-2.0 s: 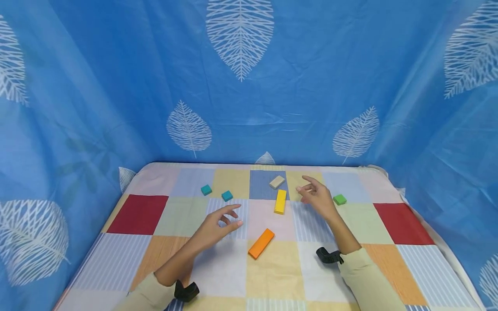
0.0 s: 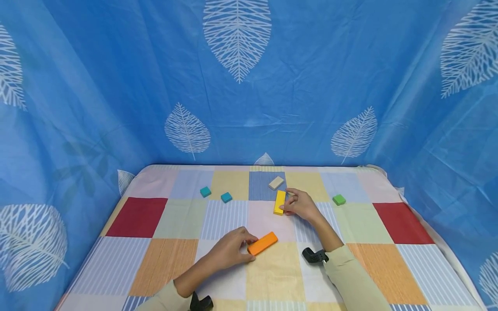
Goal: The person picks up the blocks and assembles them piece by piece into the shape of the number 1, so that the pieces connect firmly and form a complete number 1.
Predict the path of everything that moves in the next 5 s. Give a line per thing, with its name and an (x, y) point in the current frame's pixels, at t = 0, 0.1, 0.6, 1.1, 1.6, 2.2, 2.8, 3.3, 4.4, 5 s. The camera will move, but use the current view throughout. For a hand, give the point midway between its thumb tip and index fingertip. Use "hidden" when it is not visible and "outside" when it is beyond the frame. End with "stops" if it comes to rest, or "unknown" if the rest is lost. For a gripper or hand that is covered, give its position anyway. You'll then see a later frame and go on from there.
long yellow block: (279, 203) (280, 202) (280, 203) (279, 204) (279, 205) (275, 209) (269, 214) (266, 217) (261, 224) (261, 224)
right hand: (285, 198) (285, 198) (285, 200) (285, 201) (285, 200) (280, 204) (274, 208) (271, 211) (266, 217) (266, 218)

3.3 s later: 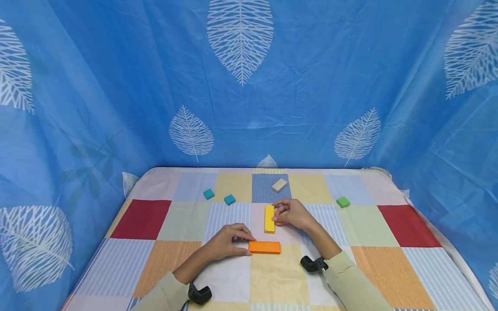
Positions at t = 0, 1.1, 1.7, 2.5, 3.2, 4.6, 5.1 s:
long yellow block: (269, 219) (264, 226) stops
right hand: (274, 213) (269, 219) (269, 220) (269, 220) (268, 220) (282, 190) (289, 182)

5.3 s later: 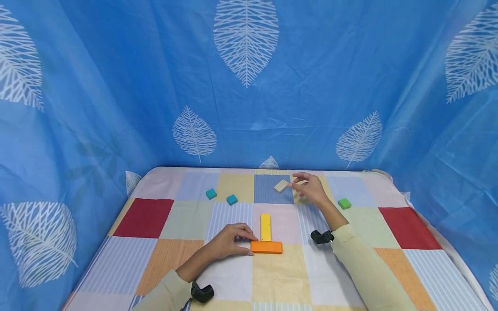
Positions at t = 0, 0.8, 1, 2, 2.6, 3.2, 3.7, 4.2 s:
short beige block: (281, 186) (281, 186) (281, 186) (281, 186) (281, 187) (278, 193) (271, 199) (271, 203)
right hand: (293, 180) (286, 182) (286, 183) (285, 187) (285, 188) (282, 194) (275, 200) (274, 204)

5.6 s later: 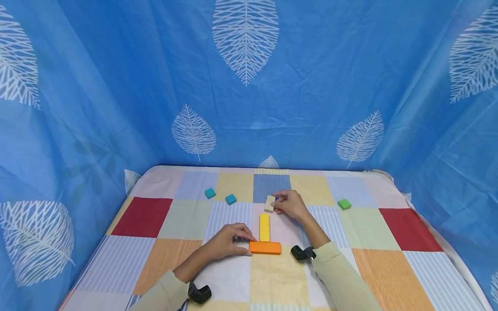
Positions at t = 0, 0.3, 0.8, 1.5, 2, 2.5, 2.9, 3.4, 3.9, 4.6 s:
right hand: (274, 201) (271, 202) (269, 202) (268, 203) (267, 204) (268, 204) (268, 204) (274, 197) (297, 183) (327, 179)

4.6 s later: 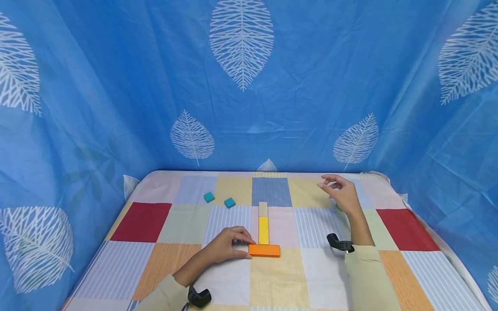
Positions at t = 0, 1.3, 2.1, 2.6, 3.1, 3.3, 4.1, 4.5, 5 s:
small green block: (342, 205) (342, 205) (342, 205) (342, 205) (341, 204) (341, 204) (327, 196) (312, 193) (296, 197)
right hand: (323, 180) (349, 200) (346, 206) (344, 207) (345, 207) (346, 207) (333, 198) (318, 195) (300, 199)

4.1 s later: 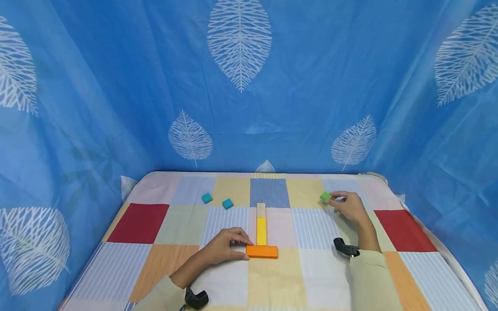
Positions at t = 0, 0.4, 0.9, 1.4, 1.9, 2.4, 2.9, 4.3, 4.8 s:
small green block: (325, 197) (310, 194) (294, 198) (282, 204) (281, 205) (281, 206) (281, 205) (280, 202) (277, 199)
right hand: (330, 199) (315, 196) (298, 200) (286, 206) (285, 206) (285, 204) (286, 204) (286, 202) (282, 198)

